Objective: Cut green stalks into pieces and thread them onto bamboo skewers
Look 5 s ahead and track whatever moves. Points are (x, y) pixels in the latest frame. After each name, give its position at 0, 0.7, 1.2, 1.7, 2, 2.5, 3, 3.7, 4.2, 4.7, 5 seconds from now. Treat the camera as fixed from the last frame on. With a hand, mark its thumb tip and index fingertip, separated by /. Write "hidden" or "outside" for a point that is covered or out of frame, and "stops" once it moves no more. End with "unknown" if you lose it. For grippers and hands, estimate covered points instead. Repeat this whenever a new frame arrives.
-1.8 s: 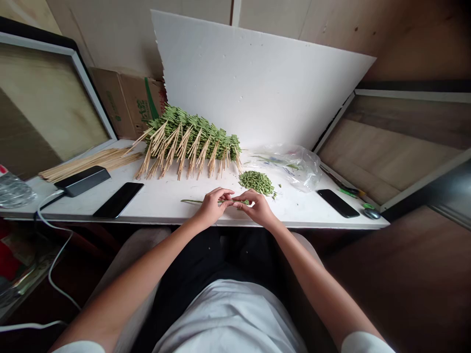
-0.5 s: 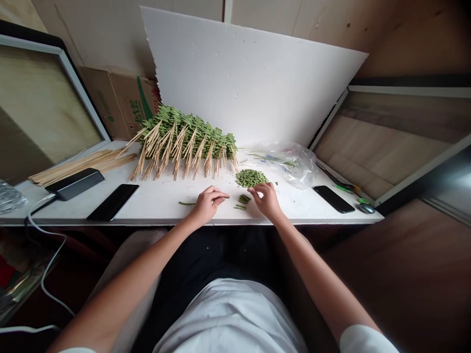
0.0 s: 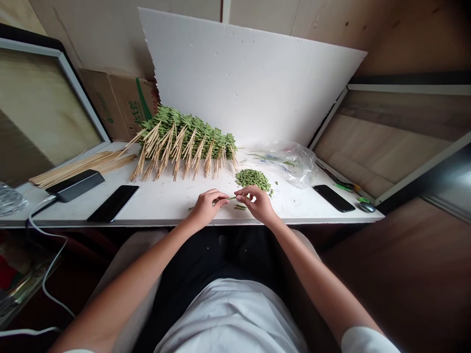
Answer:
long green stalk: (215, 202) (217, 205) (214, 204) (221, 201) (223, 204) (221, 207) (216, 203) (222, 200) (219, 206) (221, 204) (226, 204)
left hand: (230, 200)/(230, 199) (228, 204)/(232, 211) (229, 202)/(231, 203) (229, 201)/(231, 196) (227, 202)/(232, 204) (227, 208)/(233, 215) (227, 201)/(232, 200) (230, 202)/(231, 200) (229, 209)/(231, 214) (232, 206)/(231, 199) (232, 206)/(233, 190)
right hand: (234, 196)/(233, 195) (238, 198)/(238, 203) (240, 193)/(243, 196) (232, 200)/(231, 200) (230, 203)/(230, 203) (237, 205)/(236, 207) (241, 199)/(241, 198) (234, 201)/(234, 199) (231, 206)/(232, 210) (238, 199)/(238, 196) (230, 203)/(228, 204)

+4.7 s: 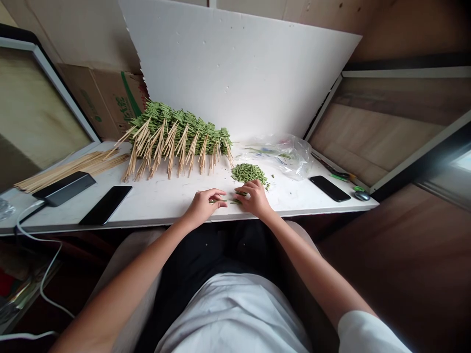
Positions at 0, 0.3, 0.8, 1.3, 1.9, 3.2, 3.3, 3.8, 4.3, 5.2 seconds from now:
long green stalk: (216, 200) (221, 200) (220, 197) (216, 198) (220, 197) (222, 194) (223, 194) (222, 196) (225, 193) (228, 202)
left hand: (228, 202)/(227, 194) (228, 202)/(228, 185) (226, 197)/(228, 197) (224, 196)/(225, 196) (227, 199)/(224, 191) (226, 192)/(226, 193) (226, 191)/(225, 192) (224, 195)/(224, 196) (223, 194)/(223, 183) (225, 200)/(229, 208)
right hand: (234, 194)/(234, 191) (225, 199)/(224, 199) (228, 197)/(226, 198) (237, 188)/(238, 190) (230, 195)/(228, 196) (226, 194)/(226, 196) (228, 191)/(227, 194) (224, 196)/(225, 193) (228, 196)/(225, 187) (230, 197)/(229, 203)

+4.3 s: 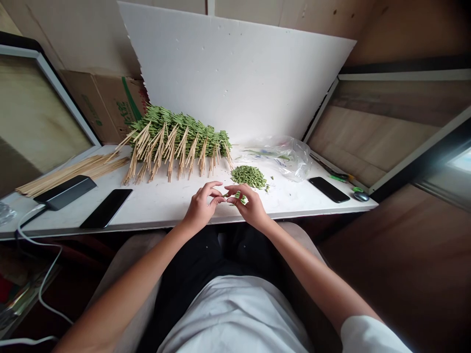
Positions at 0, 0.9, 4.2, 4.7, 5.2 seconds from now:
left hand: (223, 196)/(223, 185) (224, 202)/(228, 210) unknown
right hand: (228, 198)/(225, 190) (229, 199)/(229, 205) (246, 158)/(250, 160) (245, 160)/(248, 161) (248, 161)/(253, 162)

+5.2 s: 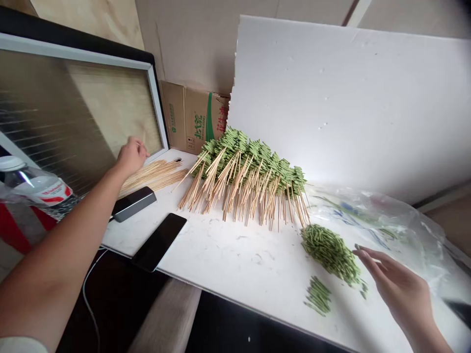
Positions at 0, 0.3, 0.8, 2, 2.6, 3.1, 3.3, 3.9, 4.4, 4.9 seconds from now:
bamboo skewer: hidden (134, 104) (272, 264) (311, 294) (307, 295) (308, 297) (305, 292) (301, 293) (299, 290) (298, 295)
short green stalk piece: (357, 247) (368, 252) (367, 285) (383, 312) (376, 313) (359, 310) (358, 306) (356, 307) (349, 311) (326, 316)
right hand: (354, 253)/(357, 251) (367, 259)/(367, 253) (369, 296)/(357, 276) (406, 331)/(376, 300) (395, 326)/(373, 303) (383, 320)/(359, 300) (388, 318)/(362, 298) (386, 317)/(361, 293) (372, 323)/(349, 302) (346, 328)/(325, 305)

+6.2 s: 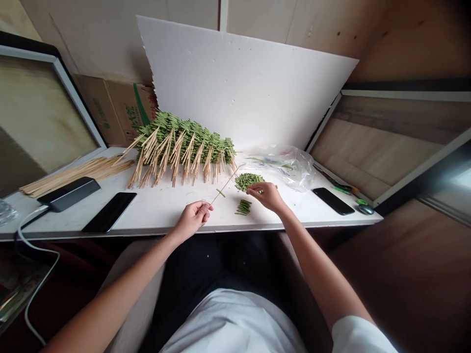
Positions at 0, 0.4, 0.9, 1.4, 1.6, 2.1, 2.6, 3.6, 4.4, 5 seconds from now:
bamboo skewer: (223, 188) (229, 196) (228, 196) (229, 198) (230, 198) (230, 197) (228, 199) (224, 195) (228, 198) (229, 199)
short green stalk piece: (221, 193) (226, 199) (226, 199) (226, 201) (227, 202) (227, 200) (226, 201) (224, 196) (226, 199) (227, 200)
short green stalk piece: (248, 191) (249, 181) (248, 183) (251, 184) (250, 185) (249, 186) (244, 189) (226, 193) (229, 197) (229, 198)
left hand: (212, 203)/(212, 211) (214, 208)/(215, 214) stops
right hand: (246, 191)/(247, 191) (255, 177)/(251, 178) (254, 177)/(250, 179) (254, 179)/(251, 183) (254, 180)/(250, 184) (256, 178)/(249, 184) (250, 183)/(244, 187) (246, 200)/(244, 201) (256, 179)/(252, 180) (254, 179)/(251, 181)

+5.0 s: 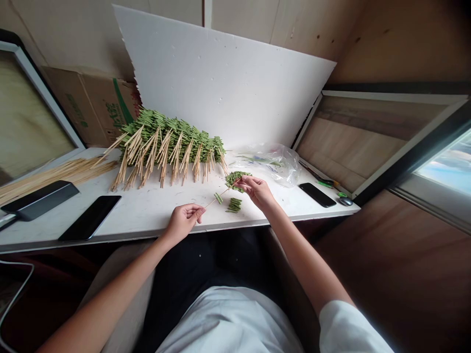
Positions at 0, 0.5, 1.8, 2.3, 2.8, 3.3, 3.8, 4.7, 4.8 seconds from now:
short green stalk piece: (238, 182) (238, 182) (236, 185) (219, 192) (217, 190) (217, 191) (218, 192) stops
short green stalk piece: hidden hidden hidden hidden hidden hidden (236, 203) (239, 182) (239, 182)
right hand: (243, 177)/(240, 178) (243, 178)/(241, 178) (241, 177)/(237, 179) (222, 191)/(220, 194) (231, 194)/(231, 195) (236, 207)/(239, 207) (237, 206)/(235, 208) (245, 177)/(242, 179) (245, 178)/(241, 179)

